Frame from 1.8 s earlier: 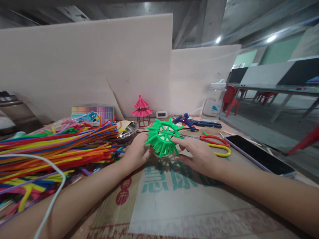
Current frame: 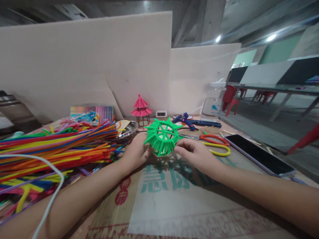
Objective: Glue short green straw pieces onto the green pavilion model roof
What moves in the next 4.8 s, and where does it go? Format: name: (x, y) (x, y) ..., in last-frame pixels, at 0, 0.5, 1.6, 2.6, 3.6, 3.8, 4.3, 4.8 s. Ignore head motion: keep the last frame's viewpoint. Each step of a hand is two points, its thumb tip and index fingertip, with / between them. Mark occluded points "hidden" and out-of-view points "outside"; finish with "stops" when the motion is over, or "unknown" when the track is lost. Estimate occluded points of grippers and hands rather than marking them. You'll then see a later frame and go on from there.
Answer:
right hand: (174, 148)/(175, 153) (172, 147)/(179, 155) (176, 141)/(182, 146) (178, 147)/(179, 146) (179, 146)/(183, 144) (180, 147)/(183, 144) (176, 143)/(180, 142) (177, 145)/(180, 143)

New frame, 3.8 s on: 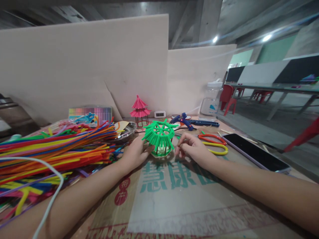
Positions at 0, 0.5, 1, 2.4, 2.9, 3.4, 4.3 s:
right hand: (178, 147)/(181, 144) (174, 143)/(178, 142) (175, 145)/(178, 143) (174, 153)/(168, 142) (174, 153)/(168, 142) (174, 154)/(167, 143) (172, 158)/(168, 144)

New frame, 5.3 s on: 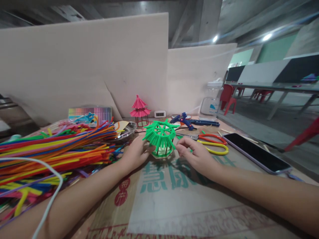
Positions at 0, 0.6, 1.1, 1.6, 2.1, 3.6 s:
left hand: (152, 147)/(155, 142) (151, 148)/(152, 140) (154, 147)/(152, 147) (156, 148)/(152, 149) (156, 151)/(153, 146) (149, 145)/(151, 142)
right hand: (177, 146)/(180, 152) (174, 154)/(181, 160) (174, 153)/(171, 152) (175, 152)/(170, 147) (175, 152)/(169, 148) (172, 158)/(167, 159)

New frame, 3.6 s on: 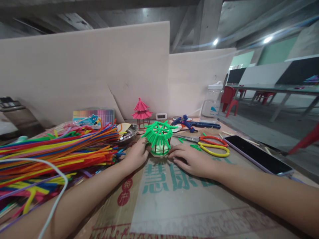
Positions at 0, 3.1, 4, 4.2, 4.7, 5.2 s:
green pavilion model: (159, 138) (151, 129) (156, 133) stops
scissors with red and yellow handles: (203, 143) (200, 151) stops
left hand: (151, 147)/(153, 143) (146, 137)/(148, 131) (148, 141)/(151, 138) stops
right hand: (174, 160)/(168, 161) (194, 160)/(192, 158) (198, 161)/(194, 158) stops

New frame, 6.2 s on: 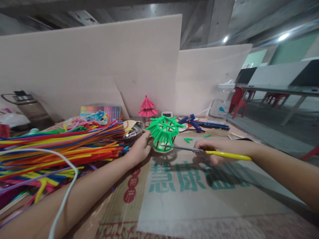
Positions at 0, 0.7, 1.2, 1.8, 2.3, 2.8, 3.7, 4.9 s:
scissors with red and yellow handles: (207, 152) (207, 152) (204, 158) (202, 165) (186, 168) stops

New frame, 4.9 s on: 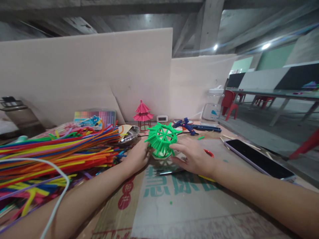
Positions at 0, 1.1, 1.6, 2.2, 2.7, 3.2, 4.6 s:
green pavilion model: (162, 140) (162, 140) (159, 142) (160, 141) (158, 138) stops
blue hot glue gun: (185, 125) (185, 125) (185, 125) (184, 123) (196, 118) (191, 151) (190, 151)
left hand: (150, 150)/(155, 144) (150, 150)/(152, 150) (150, 149)/(155, 139) (156, 151)/(156, 141) (149, 147)/(153, 136) (147, 146)/(150, 136) (147, 146)/(151, 137)
right hand: (172, 157)/(169, 149) (172, 156)/(170, 149) (194, 124)/(197, 130) (183, 130)/(184, 125) (190, 125)/(188, 124) (185, 157)/(187, 157) (185, 155)/(192, 159)

